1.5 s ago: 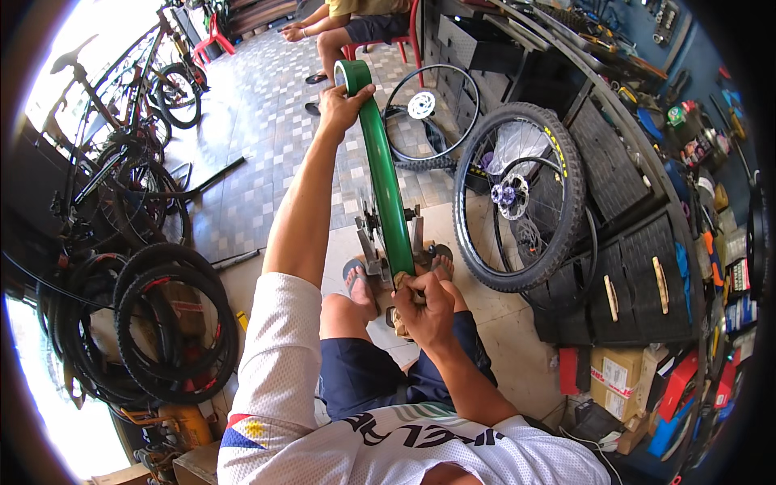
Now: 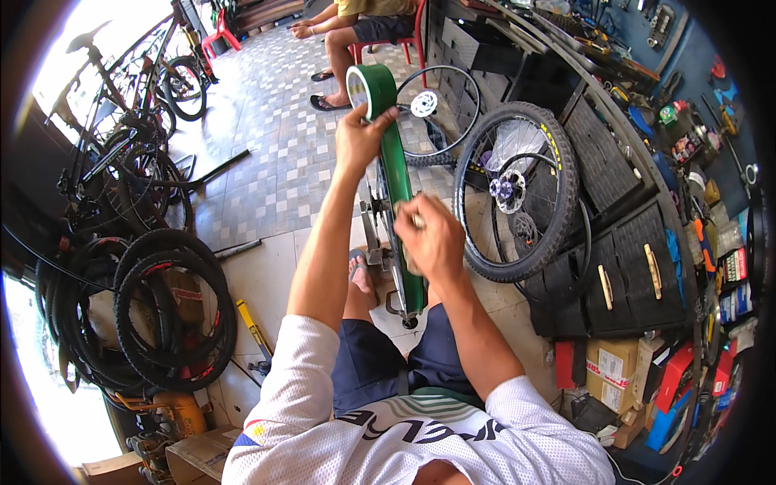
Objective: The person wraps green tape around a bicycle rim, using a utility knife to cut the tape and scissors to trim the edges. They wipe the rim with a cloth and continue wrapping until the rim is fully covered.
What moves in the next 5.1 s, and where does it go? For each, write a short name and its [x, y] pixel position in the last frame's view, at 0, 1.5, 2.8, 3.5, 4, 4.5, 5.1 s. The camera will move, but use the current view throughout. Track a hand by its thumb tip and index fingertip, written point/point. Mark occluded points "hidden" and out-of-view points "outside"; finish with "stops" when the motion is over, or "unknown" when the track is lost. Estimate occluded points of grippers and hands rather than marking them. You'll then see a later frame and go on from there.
green tape roll: [371, 91] [374, 223] [374, 122] [358, 113] [362, 109] [373, 113] [377, 115]
bicycle wheel with green-taped rim: [398, 204] [394, 188] [391, 206] [409, 213] [423, 212] [414, 215] [406, 217]
beige cloth rag: [413, 230] [411, 275] [403, 245] [416, 332] stops
orange and blue utility knife: [703, 244] [703, 244] [703, 244] [703, 244] [703, 244] [700, 235] [557, 178]
left hand: [395, 112]/[387, 113] [383, 232]/[400, 223] [378, 108]/[384, 102] [354, 94]/[340, 98] [350, 85]/[351, 75] [363, 94]/[366, 83] [355, 87]/[364, 95]
right hand: [402, 213]/[410, 212] [406, 255]/[412, 250] [394, 235]/[403, 231] [466, 310]/[476, 292] [673, 278]/[680, 271] [697, 240]/[701, 232] [550, 192]/[543, 174]

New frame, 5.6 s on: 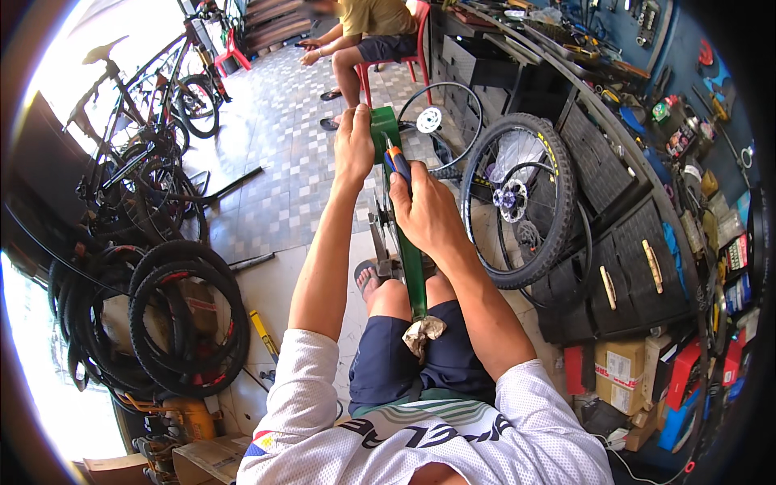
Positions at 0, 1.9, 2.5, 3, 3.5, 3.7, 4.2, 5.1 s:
orange and blue utility knife: [398, 164] [398, 184] [399, 186] [397, 188] [397, 189] [398, 190] [397, 191] [703, 210]
right hand: [395, 176]/[406, 178] [391, 201]/[410, 200] [390, 203]/[411, 203] [390, 206]/[411, 205] [391, 207]/[411, 206] [391, 207]/[412, 206] [391, 209]/[411, 209] [707, 222]/[715, 218]

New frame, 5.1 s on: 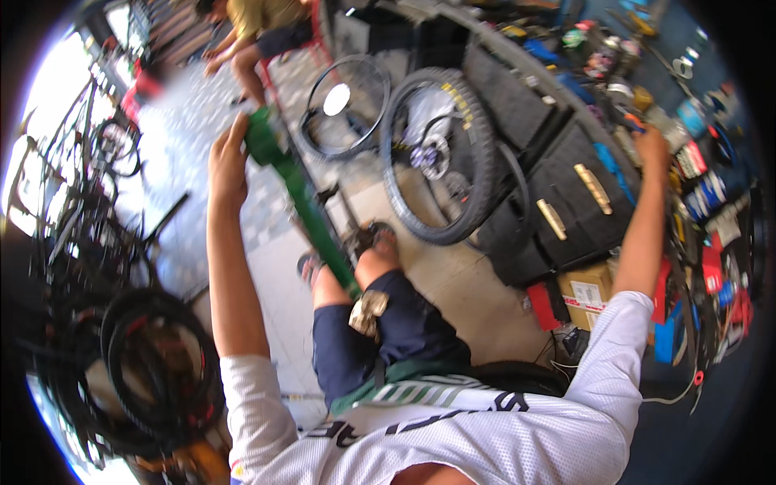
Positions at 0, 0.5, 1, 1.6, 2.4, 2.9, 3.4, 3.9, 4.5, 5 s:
green tape roll: [263, 137] [255, 143] [238, 129] [240, 99] [230, 57] [238, 65] [246, 80] [250, 88] [255, 94] [248, 95]
bicycle wheel with green-taped rim: [314, 218] [314, 218] [314, 218] [296, 199] [301, 198] [300, 199] [299, 196] [297, 193] [295, 190] [304, 202]
beige cloth rag: [367, 312] [358, 320] [385, 272] [337, 245] [349, 291] [348, 295] [348, 297] [347, 296] [348, 296] [376, 259]
left hand: [242, 115]/[257, 119] [232, 120]/[256, 112] [241, 114]/[254, 111] [249, 91]/[256, 87] [243, 64]/[241, 53] [255, 77]/[248, 68] [263, 87]/[256, 81] [267, 96]/[257, 90] [273, 102]/[264, 100] [270, 99]/[268, 108]
right hand: [641, 131]/[651, 126] [369, 330]/[360, 310] [358, 229]/[357, 231] [297, 203]/[301, 186] [324, 253]/[319, 225] [324, 257]/[321, 227] [326, 259]/[323, 229] [324, 259]/[322, 228] [323, 259]/[322, 225] [357, 246]/[368, 225]

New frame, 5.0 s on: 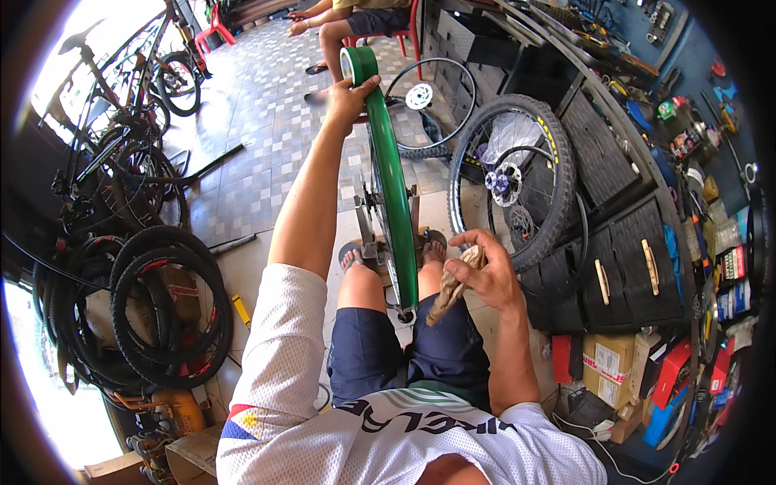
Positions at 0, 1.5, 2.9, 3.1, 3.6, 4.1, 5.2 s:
green tape roll: [358, 67] [362, 69] [389, 227] [405, 304] [392, 262] [378, 127] [352, 31]
bicycle wheel with green-taped rim: [389, 198] [394, 197] [388, 179] [393, 193] [395, 189] [392, 200] [390, 197]
beige cloth rag: [453, 283] [396, 183] [410, 274] [411, 283] [412, 303] [403, 235] [406, 277]
left hand: [381, 79]/[375, 87] [386, 85]/[380, 89] [402, 243]/[399, 223] [413, 302]/[412, 284] [415, 275]/[413, 256] [404, 135]/[406, 122] [369, 29]/[370, 24]
right hand: [444, 266]/[455, 246] [399, 197]/[398, 185] [406, 283]/[406, 273] [411, 321]/[412, 310] [407, 295]/[412, 284] [398, 241]/[403, 231] [405, 280]/[411, 276]

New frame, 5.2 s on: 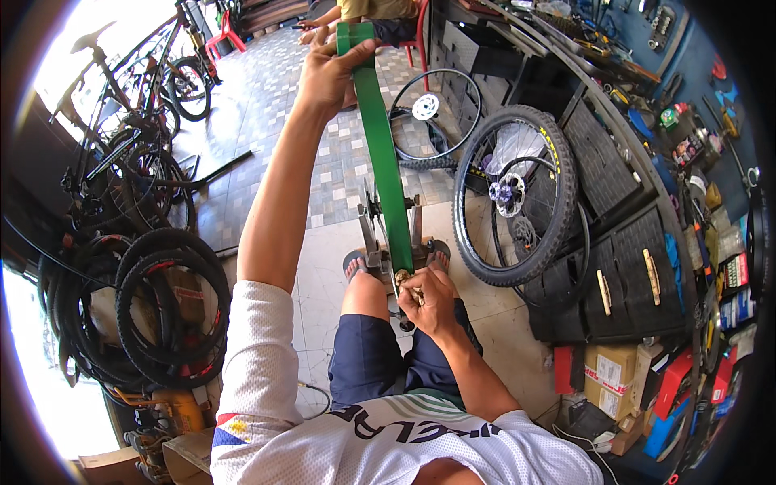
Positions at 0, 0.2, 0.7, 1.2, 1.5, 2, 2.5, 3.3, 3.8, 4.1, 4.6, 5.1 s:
green tape roll: [355, 44] [357, 32] [365, 45] [367, 58] [368, 61] [367, 70] [368, 77] [376, 78] [370, 77] [367, 79] [372, 79] [365, 79]
bicycle wheel with green-taped rim: [392, 206] [393, 204] [393, 203] [394, 201] [394, 201] [394, 201] [394, 200] [399, 192] [395, 200] [392, 200] [400, 206] [392, 203]
beige cloth rag: [406, 284] [407, 282] [407, 284] [407, 284] [407, 283] [407, 283] [407, 280] [412, 277] [409, 278] [397, 199] [395, 114] [404, 232]
left hand: [372, 42]/[373, 37] [379, 45]/[372, 37] [387, 58]/[382, 51] [385, 68]/[382, 60] [386, 71]/[383, 62] [386, 79]/[382, 71] [385, 84]/[378, 78] [390, 86]/[382, 91] [387, 85]/[380, 98] stops
right hand: [405, 287]/[411, 283] [405, 284]/[411, 280] [405, 287]/[411, 284] [405, 288]/[411, 284] [405, 289]/[410, 284] [403, 290]/[410, 283] [403, 288]/[411, 281] [408, 282]/[412, 274] [412, 283]/[409, 277] [402, 210]/[402, 206] [385, 119]/[389, 118] [403, 238]/[405, 232]

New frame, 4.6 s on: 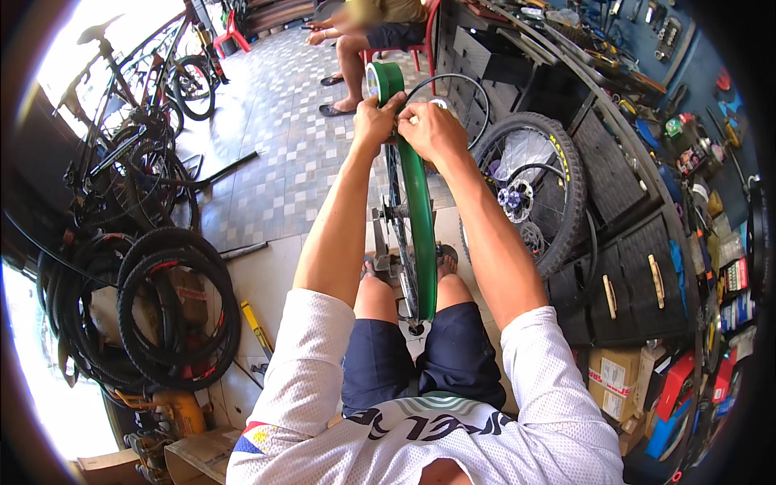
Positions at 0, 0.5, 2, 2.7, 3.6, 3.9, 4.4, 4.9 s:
green tape roll: [384, 82] [378, 82] [406, 149] [402, 140] [386, 130] [386, 124] [396, 123] [398, 124]
bicycle wheel with green-taped rim: [413, 211] [407, 207] [412, 217] [414, 215] [413, 229] [414, 218] [412, 223] [412, 226]
beige cloth rag: [410, 119] [423, 238] [425, 240] [424, 235] [424, 346] stops
orange and blue utility knife: hidden hidden hidden hidden [709, 251] [699, 223] [709, 226] [522, 193]
left hand: [401, 93]/[396, 105] [402, 94]/[397, 105] [417, 148]/[421, 144] [413, 131]/[412, 119] [376, 99]/[374, 97] [373, 96]/[373, 94] [385, 92]/[379, 94] [385, 92]/[380, 94]
right hand: [400, 123]/[403, 122] [421, 244]/[423, 238] [417, 247]/[417, 234] [415, 240]/[419, 228] [494, 303]/[508, 277] [694, 221]/[698, 226] [712, 231]/[714, 235] [500, 196]/[490, 179]

